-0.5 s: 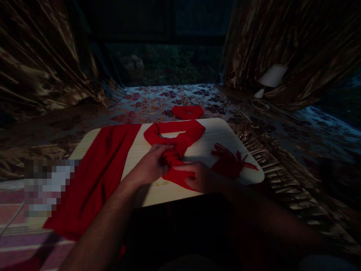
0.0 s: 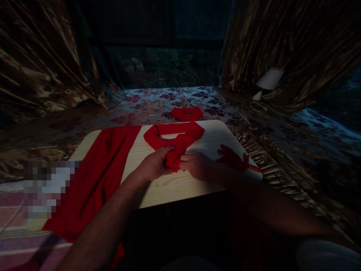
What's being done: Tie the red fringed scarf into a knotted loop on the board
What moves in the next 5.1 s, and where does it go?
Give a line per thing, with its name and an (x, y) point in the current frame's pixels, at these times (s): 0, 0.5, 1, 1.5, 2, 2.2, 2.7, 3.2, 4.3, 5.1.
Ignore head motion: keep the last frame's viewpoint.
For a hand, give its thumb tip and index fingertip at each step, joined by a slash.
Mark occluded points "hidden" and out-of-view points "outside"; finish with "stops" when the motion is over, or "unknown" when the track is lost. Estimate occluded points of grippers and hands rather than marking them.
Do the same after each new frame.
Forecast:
left hand: (173, 170)/(175, 149) (164, 161)/(169, 153) (168, 171)/(173, 160) (169, 171)/(164, 160) (171, 175)/(170, 171) (166, 169)/(168, 168) (164, 162)/(169, 158) (167, 166)/(171, 162) (170, 172)/(170, 166) (172, 170)/(171, 170)
right hand: (186, 167)/(184, 172) (190, 175)/(177, 175) (203, 164)/(201, 167) (185, 183)/(182, 180) (177, 164)/(180, 159) (175, 160)/(179, 154) (173, 165)/(171, 154) (178, 166)/(177, 159) (177, 163)/(180, 165) (178, 155)/(181, 159)

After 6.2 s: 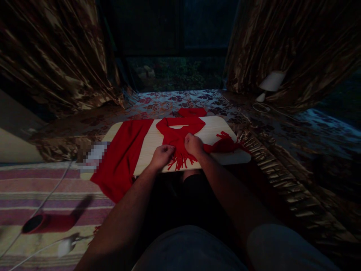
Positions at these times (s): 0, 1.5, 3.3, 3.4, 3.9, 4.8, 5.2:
left hand: (176, 147)/(175, 149) (180, 148)/(180, 137) (179, 146)/(179, 137) (179, 146)/(179, 137) (178, 146)/(178, 137) (168, 146)/(170, 137) (155, 141)/(155, 140)
right hand: (187, 139)/(186, 140) (220, 141)/(218, 134) (234, 124)/(234, 122) (236, 125)/(236, 123) (199, 141)/(204, 133) (208, 137)/(208, 133) (228, 134)/(226, 134)

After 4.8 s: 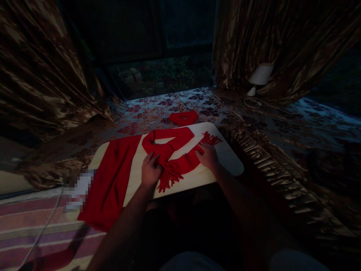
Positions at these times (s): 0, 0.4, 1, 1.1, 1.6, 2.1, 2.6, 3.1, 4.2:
left hand: (158, 165)/(159, 155) (144, 161)/(145, 159) (144, 162)/(145, 160) (144, 161)/(145, 160) (144, 160)/(144, 161) (143, 159)/(144, 161) (144, 160)/(145, 161) (144, 160)/(145, 161) (155, 163)/(154, 156)
right hand: (199, 149)/(198, 144) (219, 144)/(217, 143) (220, 145)/(217, 143) (219, 145)/(217, 143) (219, 145)/(217, 143) (218, 145)/(217, 143) (218, 145)/(217, 144) (217, 145)/(217, 144) (164, 151)/(165, 149)

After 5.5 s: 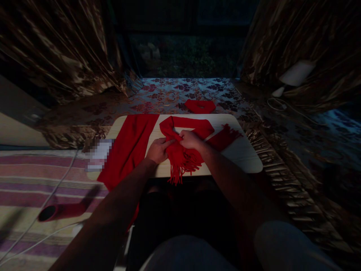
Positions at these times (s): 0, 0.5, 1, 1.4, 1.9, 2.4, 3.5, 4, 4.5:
right hand: (181, 141)/(179, 139) (175, 134)/(175, 133) (189, 118)/(187, 115) (181, 137)/(181, 127) (182, 131)/(181, 130) unknown

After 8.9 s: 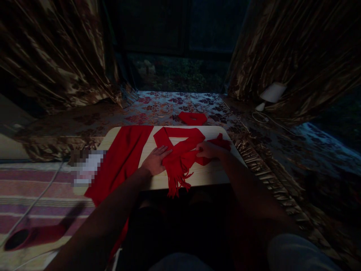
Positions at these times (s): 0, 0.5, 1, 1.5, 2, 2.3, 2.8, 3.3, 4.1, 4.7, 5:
left hand: (169, 165)/(171, 151) (169, 165)/(171, 151) (169, 164)/(171, 151) (169, 164)/(171, 151) (169, 164)/(172, 151) (165, 163)/(171, 150) (169, 160)/(170, 150) (177, 172)/(180, 160) (173, 165)/(171, 150) (170, 161)/(174, 155) (169, 160)/(171, 152)
right hand: (199, 155)/(199, 154) (199, 150)/(199, 148) (183, 164)/(184, 162) (177, 166)/(176, 159) (186, 181)/(176, 177) (192, 179)/(189, 179) (203, 165)/(203, 159) (204, 152)/(206, 155) (171, 152)/(170, 152) (195, 163)/(194, 165) (189, 150)/(193, 154)

